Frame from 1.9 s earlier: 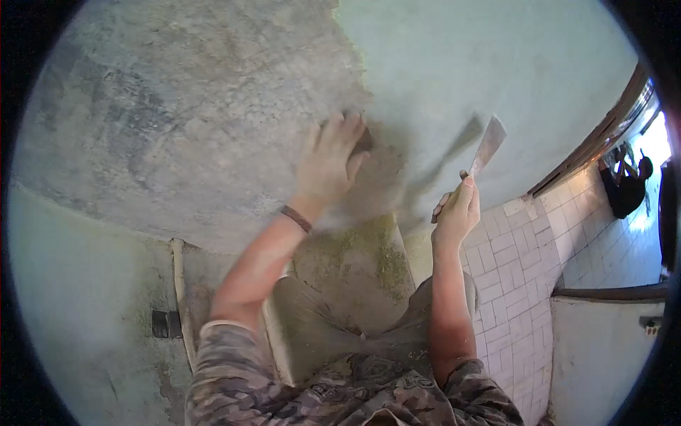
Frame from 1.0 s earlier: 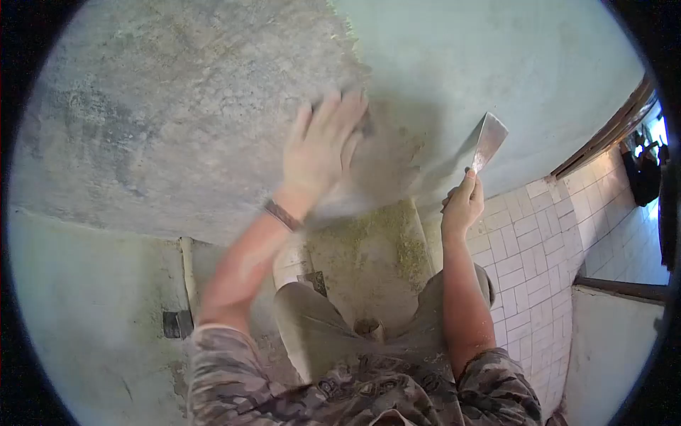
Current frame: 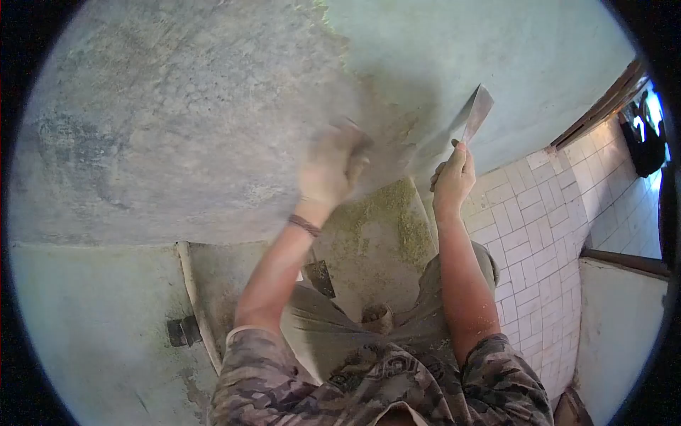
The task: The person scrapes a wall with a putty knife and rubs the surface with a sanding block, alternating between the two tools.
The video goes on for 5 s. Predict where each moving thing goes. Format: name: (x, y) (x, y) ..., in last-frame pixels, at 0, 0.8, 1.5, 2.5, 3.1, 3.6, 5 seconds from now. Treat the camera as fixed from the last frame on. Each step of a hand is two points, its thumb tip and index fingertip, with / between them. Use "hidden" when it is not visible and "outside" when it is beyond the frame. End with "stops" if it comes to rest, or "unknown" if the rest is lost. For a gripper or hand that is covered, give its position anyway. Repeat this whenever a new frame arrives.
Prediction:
metal putty knife: (465, 138) (473, 144) (478, 149) (467, 146) (472, 150) (479, 141) (507, 206)
dark sanding block: (354, 143) (335, 82) (356, 176) (346, 200) (324, 212) (306, 222) (306, 222)
left hand: (349, 146)/(329, 109) (372, 109)/(340, 72) (362, 190)/(363, 172) (351, 209)/(344, 185) unknown
right hand: (462, 144)/(449, 142) (469, 152)/(453, 153) (474, 157)/(461, 155) (465, 154)/(452, 153) (467, 164)/(454, 158) (451, 192)/(484, 147) (497, 218)/(496, 202)

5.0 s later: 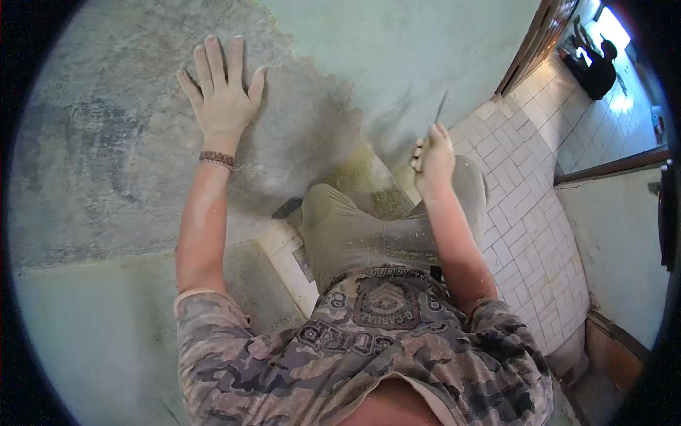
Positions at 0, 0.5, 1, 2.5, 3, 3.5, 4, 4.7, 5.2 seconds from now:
metal putty knife: (436, 121) (351, 121) (352, 137) (370, 149) (370, 129) (289, 150) (284, 158) (281, 96) (379, 81)
right hand: (429, 129)/(429, 124) (340, 136)/(346, 129) (351, 145)/(343, 146) (376, 142)/(378, 152) (376, 121)/(366, 119) (303, 172)/(295, 159) (297, 174)/(296, 174) (288, 126)/(281, 118) (379, 107)/(373, 98)

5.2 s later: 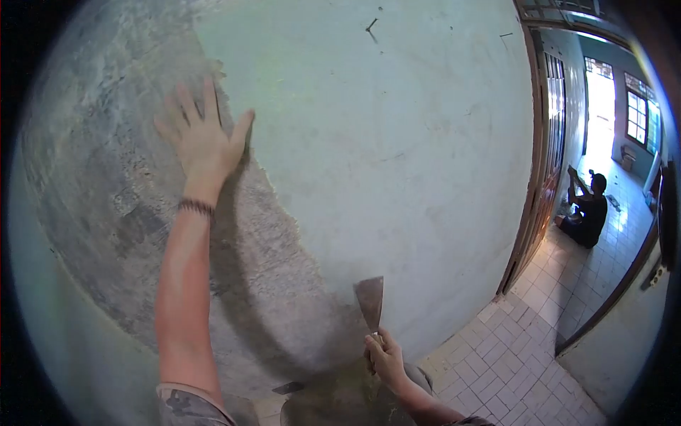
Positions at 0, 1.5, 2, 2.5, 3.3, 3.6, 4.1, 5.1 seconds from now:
metal putty knife: (372, 319) (366, 301) (381, 277) (394, 254) (339, 299) (341, 363) (344, 360) (350, 358)
left hand: (244, 117)/(206, 82) (209, 92)/(193, 60) unknown
right hand: (368, 337)/(367, 329) (356, 306)/(367, 291) unknown

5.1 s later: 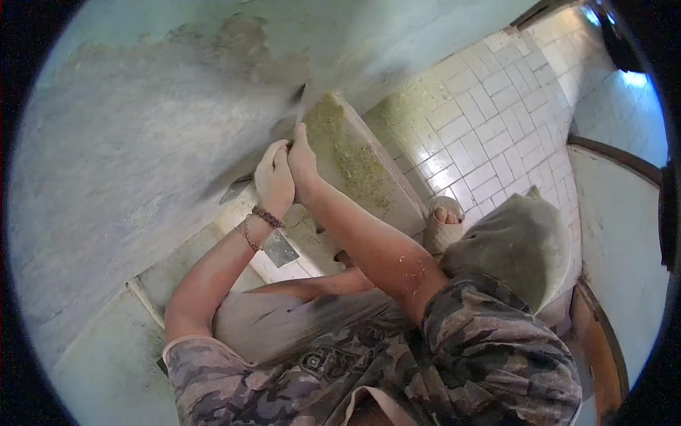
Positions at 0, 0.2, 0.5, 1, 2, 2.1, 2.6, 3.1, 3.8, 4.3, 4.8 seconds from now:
metal putty knife: (297, 122) (303, 106) (316, 69) (326, 89) (323, 76) (312, 61) (320, 88) (299, 63) (328, 66) (333, 78) (340, 63)
left hand: (282, 142)/(288, 138) (297, 120)/(303, 123) (302, 87)/(318, 94) (321, 82)/(338, 83) (310, 75)/(338, 79) (302, 72)/(339, 76) (310, 81)/(336, 87) (291, 75)/(325, 80) (318, 66)/(352, 80) (318, 68)/(348, 85) (328, 60)/(362, 74)
right hand: (304, 117)/(282, 142) (306, 113)/(296, 137) (316, 85)/(309, 98) (324, 92)/(331, 95) (324, 84)/(330, 75) (323, 83)/(330, 79) (327, 93)/(331, 93) (312, 82)/(314, 83) (338, 74)/(346, 86) (341, 79)/(344, 94) (347, 71)/(347, 87)

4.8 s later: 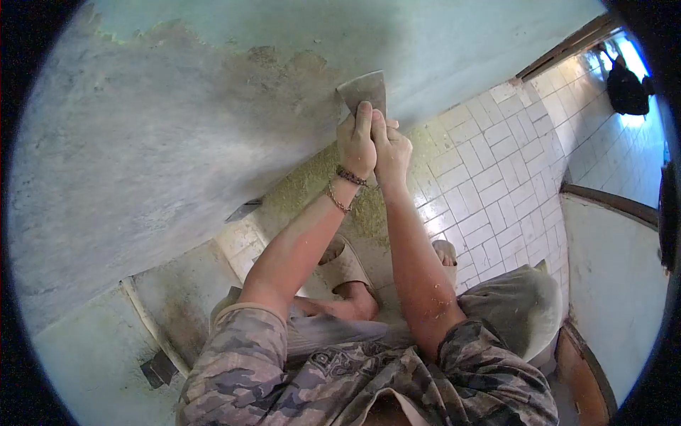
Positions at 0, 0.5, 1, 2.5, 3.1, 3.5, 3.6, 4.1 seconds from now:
metal putty knife: (369, 109) (370, 111) (373, 107) (353, 92) (350, 118) (346, 119) (333, 105) (321, 137)
left hand: (361, 105)/(386, 122) (366, 100)/(373, 120) (366, 100)/(378, 125) (326, 56)/(368, 77) (344, 98)/(348, 117) (333, 91)/(343, 118) (322, 87)/(340, 118) (299, 106)/(315, 139)
right hand: (375, 118)/(370, 131) (374, 114)/(372, 117) (374, 115)/(374, 117) (362, 110)/(352, 128) (367, 138)/(368, 162) (362, 133)/(368, 167) (351, 133)/(352, 163) (336, 155)/(337, 179)

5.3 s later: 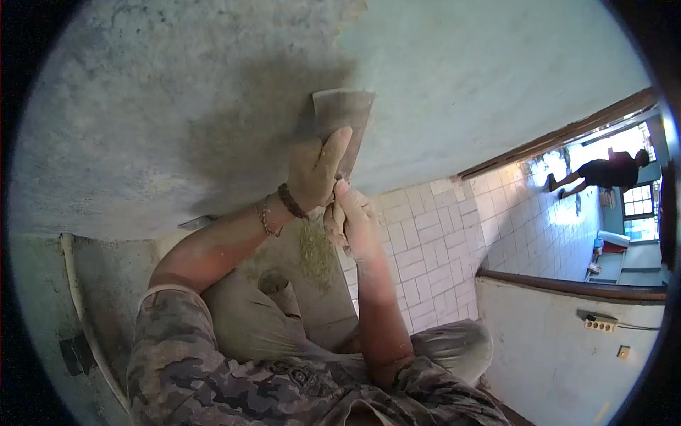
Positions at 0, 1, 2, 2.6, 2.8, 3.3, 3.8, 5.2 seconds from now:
metal putty knife: (340, 162) (350, 146) (338, 167) (332, 175) (332, 161) (333, 174) (331, 145) (312, 151)
left hand: (347, 144)/(333, 162) (347, 108)/(339, 150) (336, 138)/(327, 173) (332, 139)/(327, 165) (328, 131)/(326, 158) (338, 145)/(326, 167) (332, 104)/(322, 145) (310, 92)/(306, 130)
right hand: (343, 185)/(328, 207) (361, 167)/(353, 217) (346, 184)/(329, 214) (340, 184)/(327, 214) (340, 177)/(325, 213) (342, 180)/(324, 211) (344, 166)/(321, 213) (326, 171)/(302, 222)

